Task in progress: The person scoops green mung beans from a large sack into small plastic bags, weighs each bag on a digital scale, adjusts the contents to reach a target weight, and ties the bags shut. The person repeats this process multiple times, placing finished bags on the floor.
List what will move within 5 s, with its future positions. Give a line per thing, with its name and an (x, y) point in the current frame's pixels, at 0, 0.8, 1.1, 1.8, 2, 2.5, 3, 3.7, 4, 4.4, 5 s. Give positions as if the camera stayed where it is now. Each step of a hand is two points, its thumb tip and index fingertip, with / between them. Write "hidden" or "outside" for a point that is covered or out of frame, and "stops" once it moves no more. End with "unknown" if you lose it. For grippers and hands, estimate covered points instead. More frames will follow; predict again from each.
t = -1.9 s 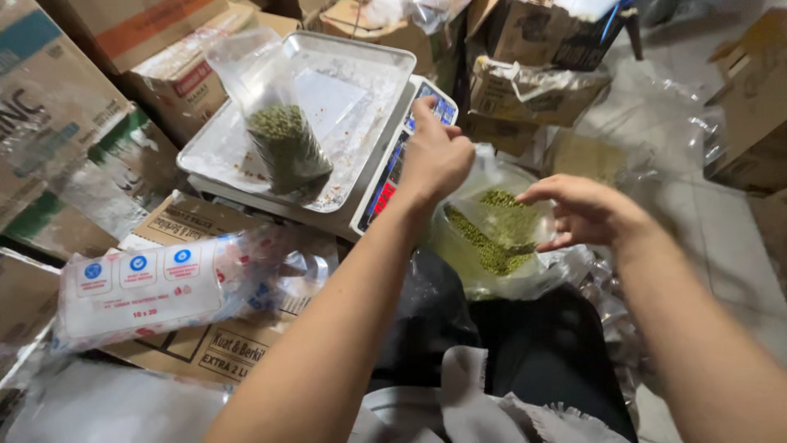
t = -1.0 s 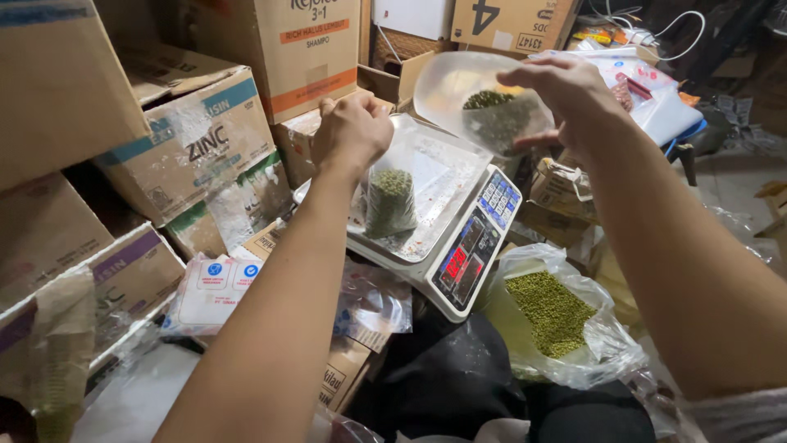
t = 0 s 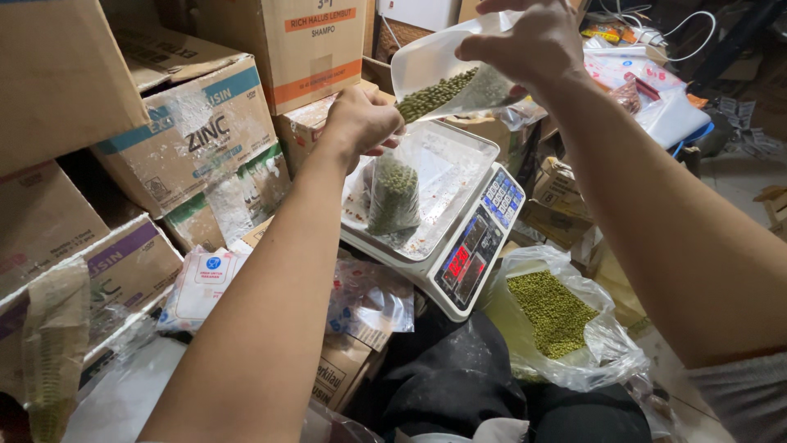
translucent plastic scoop: (455, 71) (482, 108) (481, 113) (492, 130) (503, 166) (558, 316) (526, 311) stops
left hand: (397, 125)/(399, 124) (397, 106)/(392, 112) (386, 100)/(382, 103) (418, 153)/(373, 127) (416, 152)/(371, 133) (410, 165)/(372, 145) (414, 180)/(373, 150) (418, 186)/(378, 149) (416, 187)/(382, 152) (415, 197)/(371, 150) (414, 192)/(363, 146)
right hand: (462, 53)/(487, 12) (511, 87)/(526, 88) (512, 85)/(530, 83) (526, 110)/(546, 111) (537, 155)/(558, 162) (590, 314)/(585, 305) (539, 229)/(538, 218) (401, 135)/(392, 133) (382, 160)/(394, 160) (387, 168)/(398, 165) (397, 149)/(394, 142)

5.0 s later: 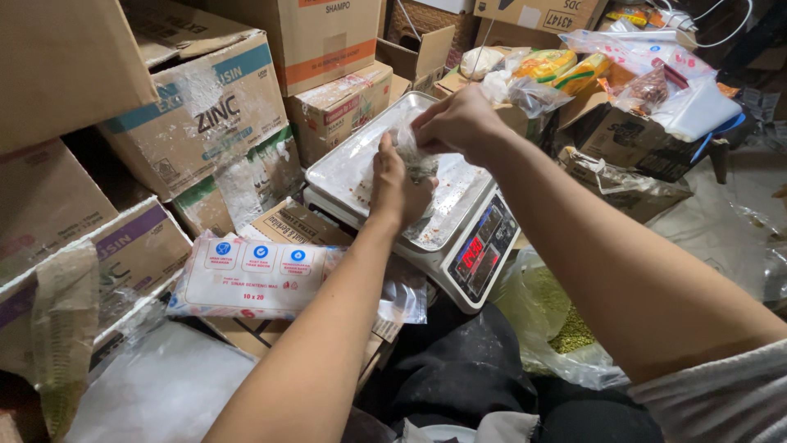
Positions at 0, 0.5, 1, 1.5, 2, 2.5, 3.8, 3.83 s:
small plastic bag of mung beans: (416, 162) (416, 159) (413, 161) (414, 166) (413, 164) (411, 165) (414, 189) (415, 189)
left hand: (433, 181)/(382, 130) (440, 173)/(384, 132) (439, 169)/(377, 135) (444, 176)/(385, 140) (443, 177)/(385, 141) (446, 159)/(386, 126) (375, 131)/(374, 143) (376, 134)/(377, 148)
right hand: (419, 134)/(416, 127) (456, 117)/(447, 114) (554, 218)/(542, 215) (603, 317)/(591, 303) (593, 313)/(593, 311) (543, 270)/(529, 262) (407, 151)/(409, 145) (409, 154)/(411, 147)

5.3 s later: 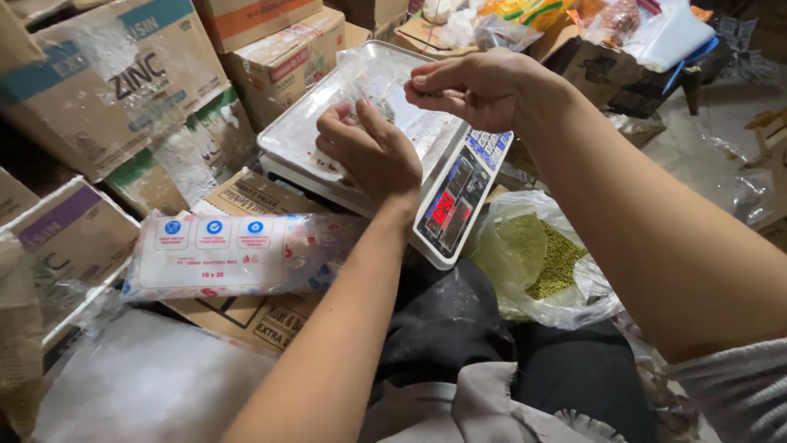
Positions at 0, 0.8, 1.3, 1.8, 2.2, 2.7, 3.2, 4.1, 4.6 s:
small plastic bag of mung beans: (371, 113) (367, 134) (367, 134) (367, 134) (367, 134) (376, 130) (403, 118) (497, 284) (495, 280)
left hand: (361, 102)/(346, 109) (503, 178)/(494, 180) (503, 175)/(496, 178) (447, 138)/(436, 135) (378, 95)/(374, 98) (351, 65)/(314, 54) (386, 29)/(380, 35) (506, 227)/(515, 231) (533, 264)/(517, 195)
right hand: (426, 78)/(413, 73) (560, 236)/(557, 234) (572, 250)/(567, 237) (512, 182)/(502, 178) (431, 85)/(430, 98) (375, 81)/(397, 48) (459, 43)/(451, 48) (640, 280)/(623, 244) (533, 262)/(506, 244)

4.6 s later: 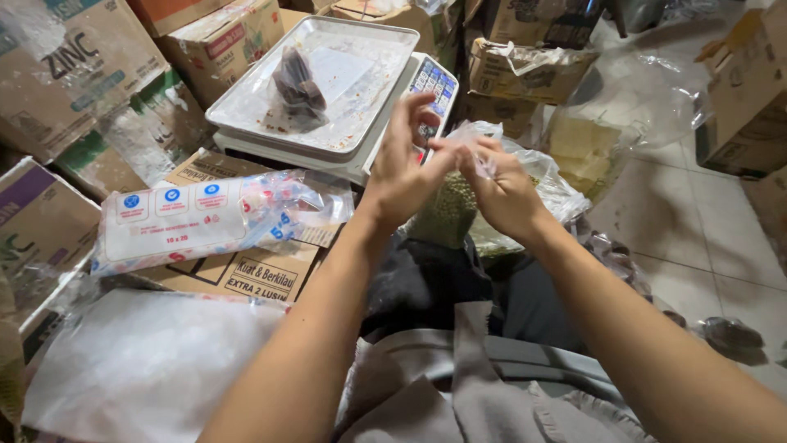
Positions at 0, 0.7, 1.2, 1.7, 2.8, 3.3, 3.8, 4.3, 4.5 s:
small plastic bag of mung beans: (448, 199) (453, 192) (439, 207) (458, 194) (465, 218) (492, 183) (455, 200) (447, 223) (457, 225)
left hand: (461, 155)/(439, 99) (457, 178)/(456, 163) (449, 187)/(454, 187) (482, 189)/(471, 181) (495, 175)/(495, 172) (472, 148)/(459, 160) (460, 162)/(460, 162) (465, 168)/(462, 160) (461, 172)/(464, 166)
right hand: (463, 157)/(441, 151) (459, 150)/(441, 156) (446, 184)/(429, 206) (489, 92)/(480, 121) (520, 177)/(494, 175) (457, 176)/(444, 180) (469, 173)/(468, 174) (471, 160)/(469, 175) (463, 173)/(455, 169)

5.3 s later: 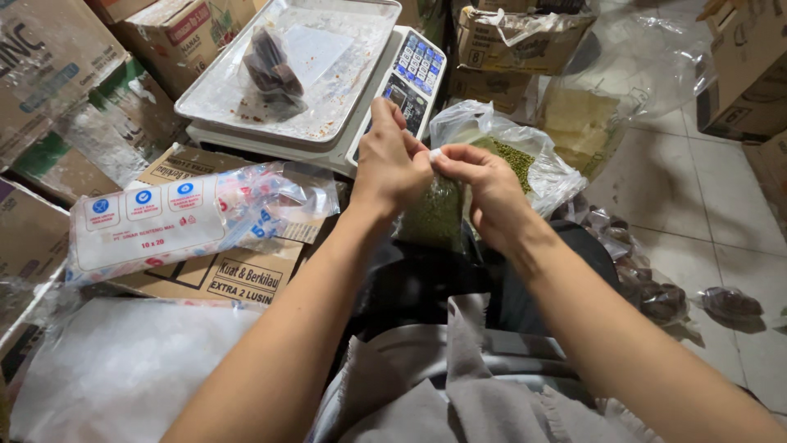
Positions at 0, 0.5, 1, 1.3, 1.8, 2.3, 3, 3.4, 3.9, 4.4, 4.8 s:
small plastic bag of mung beans: (433, 209) (434, 207) (441, 217) (440, 214) (441, 205) (474, 193) (633, 272) (600, 369) outside outside outside
left hand: (420, 146)/(401, 121) (437, 151)/(431, 151) (450, 154)/(442, 155) (445, 167)/(450, 137) (442, 159)/(448, 150) (475, 127)/(481, 129) (649, 207)/(629, 194) (704, 329)/(697, 317) outside outside outside
right hand: (440, 156)/(433, 156) (447, 167)/(448, 155) (451, 167)/(460, 166) (451, 149)/(449, 158) (456, 114)/(458, 140) (472, 177)/(479, 151) (653, 250)/(633, 253) (659, 337)/(625, 334) outside outside outside

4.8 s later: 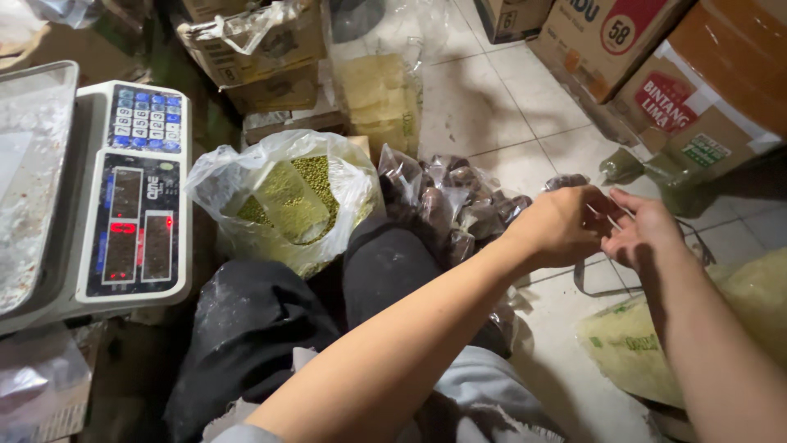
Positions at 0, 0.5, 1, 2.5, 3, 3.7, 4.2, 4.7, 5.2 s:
empty clear plastic bag: hidden hidden hidden (42, 334) (119, 237) (211, 230) (204, 257) (257, 248) (225, 266)
left hand: (605, 237)/(609, 212) (512, 198)/(511, 180) (329, 233)/(331, 209) (93, 347)/(73, 340) (107, 311)/(128, 291) (149, 278)/(167, 268) (195, 253)/(207, 256) (227, 254)/(227, 253) (191, 254)/(188, 258)
right hand: (616, 192)/(608, 193) (567, 191)/(564, 192) (416, 197)/(411, 193) (73, 323)/(79, 328) (54, 182)/(51, 175) (236, 151)/(256, 105) (232, 247)/(227, 254) (266, 207)/(256, 224) (239, 260)/(230, 242)

